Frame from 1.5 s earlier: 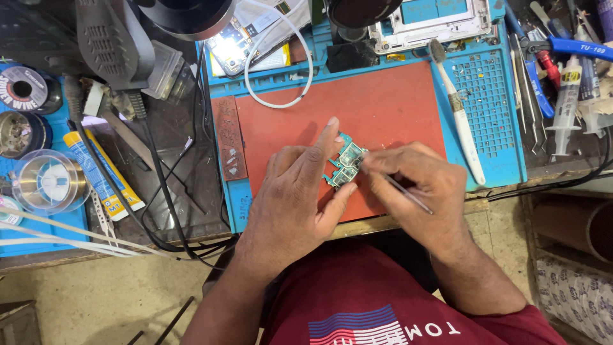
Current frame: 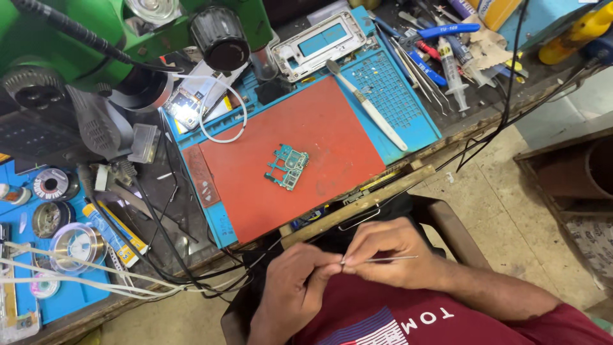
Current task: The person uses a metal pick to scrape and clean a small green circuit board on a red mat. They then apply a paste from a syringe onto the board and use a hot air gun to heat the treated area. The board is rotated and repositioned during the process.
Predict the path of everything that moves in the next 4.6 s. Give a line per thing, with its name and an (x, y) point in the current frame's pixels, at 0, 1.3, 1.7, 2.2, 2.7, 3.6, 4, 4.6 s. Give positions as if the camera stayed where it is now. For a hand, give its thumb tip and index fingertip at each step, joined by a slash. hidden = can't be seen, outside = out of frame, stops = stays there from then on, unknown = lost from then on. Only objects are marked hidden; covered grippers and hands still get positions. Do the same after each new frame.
thin metal pick: (381, 259) (340, 135) stops
paste syringe with dark blue label: (464, 56) (493, 56) (468, 93) (363, 108) (360, 154) stops
left hand: (337, 268)/(335, 261) (337, 273)/(325, 271) (311, 232)/(297, 226) (307, 190)/(273, 150) stops
right hand: (353, 270)/(354, 266) (498, 66)/(510, 53) (488, 112)/(496, 91) (386, 121)/(398, 104) (391, 144)/(404, 141) stops

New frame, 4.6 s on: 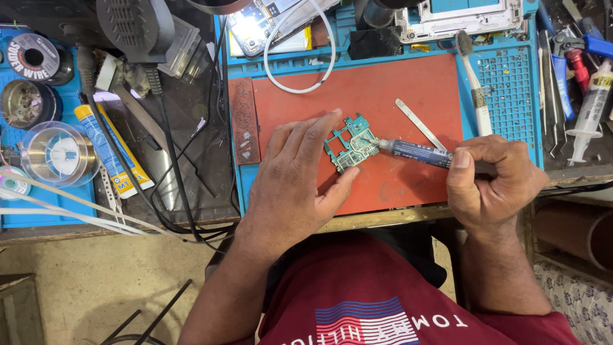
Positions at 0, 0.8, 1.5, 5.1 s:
small green circuit board: (351, 144) (351, 143) (350, 141) (340, 138)
paste syringe with dark blue label: (424, 154) (432, 154) (428, 154) (564, 77)
left hand: (354, 174)/(336, 112) (353, 174)/(333, 110) (351, 171)/(331, 108) (336, 165)/(319, 106)
right hand: (461, 151)/(473, 158) (471, 151)/(480, 158) (462, 147)/(475, 156) outside

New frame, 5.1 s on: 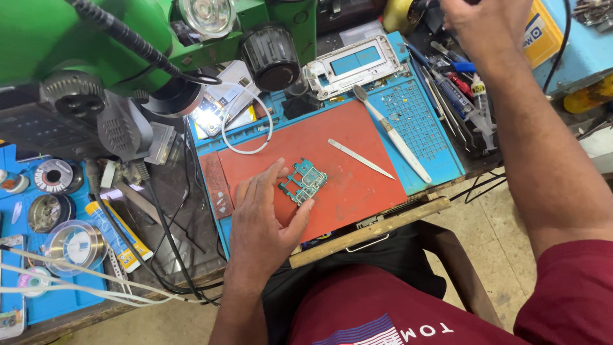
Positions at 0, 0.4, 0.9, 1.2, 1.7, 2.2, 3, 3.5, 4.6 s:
thin metal pick: (361, 158) (361, 158) (361, 158) (361, 158) (361, 158) (361, 158) (361, 158) (373, 125) (393, 129)
black soldering iron: hidden (468, 6) (479, 13) (486, 7) (521, 111) (499, 160) (451, 166) (403, 140) (418, 213)
white toothbrush: (394, 135) (394, 135) (394, 135) (394, 135) (394, 135) (394, 135) (394, 135) (384, 119) (427, 116)
left hand: (308, 205)/(280, 161) (309, 204)/(282, 159) (308, 205)/(280, 161) (309, 204)/(282, 159) (307, 205)/(278, 161) (305, 205)/(276, 160) (306, 205)/(278, 160) (306, 206)/(278, 161) (322, 212)/(289, 159)
right hand: outside/(447, 4) (438, 8)/(441, 9) (437, 17)/(444, 15) outside/(440, 8) (513, 102)/(502, 92) (485, 167)/(490, 149) (425, 163)/(418, 151) (384, 144)/(389, 135) (367, 202)/(374, 182)

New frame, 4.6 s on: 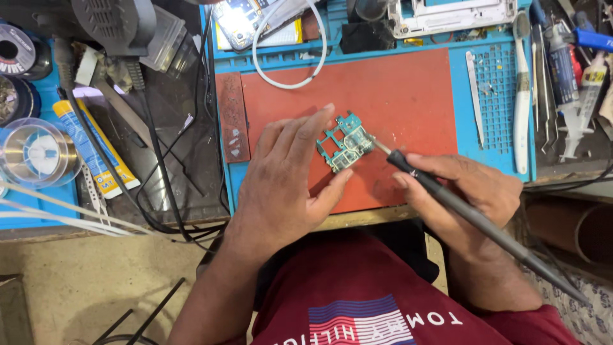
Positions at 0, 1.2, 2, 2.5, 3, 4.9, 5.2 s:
small green circuit board: (345, 143) (348, 146) (347, 146) (347, 147) (346, 149) (356, 153) (357, 153)
black soldering iron: (460, 206) (447, 218) (457, 213) (458, 214) (459, 214) (443, 215) (436, 220)
left hand: (346, 175)/(328, 103) (349, 181)/(330, 111) (348, 182)/(329, 112) (348, 182)/(329, 113) (353, 185)/(327, 111) (358, 194)/(327, 107) (358, 195)/(327, 108)
right hand: (401, 177)/(417, 156) (387, 178)/(395, 162) (395, 174)/(403, 164) (398, 170)/(408, 161) (403, 171)/(411, 161) (383, 174)/(388, 159) (382, 172)/(387, 158)

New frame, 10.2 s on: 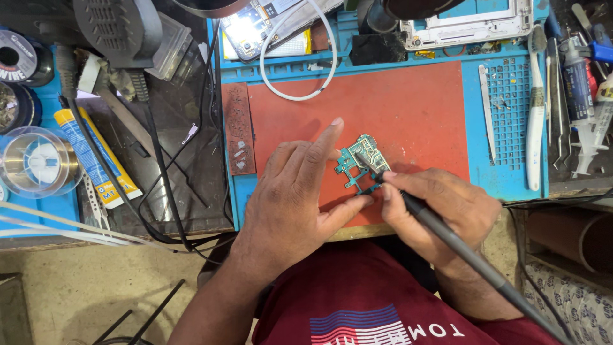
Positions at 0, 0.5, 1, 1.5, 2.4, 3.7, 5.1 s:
black soldering iron: (443, 232) (443, 230) (443, 228) (440, 232) (448, 231) (473, 206) (469, 196)
left hand: (363, 206)/(334, 118) (363, 207)/(334, 118) (363, 207)/(333, 119) (362, 207)/(333, 118) (363, 207)/(333, 119) (328, 192)/(341, 119) (329, 194)/(344, 122)
right hand: (386, 184)/(394, 170) (383, 185)/(391, 170) (384, 184)/(392, 169) (385, 183)/(393, 168) (390, 185)/(396, 171) (402, 178)/(404, 163) (401, 172)/(403, 154)

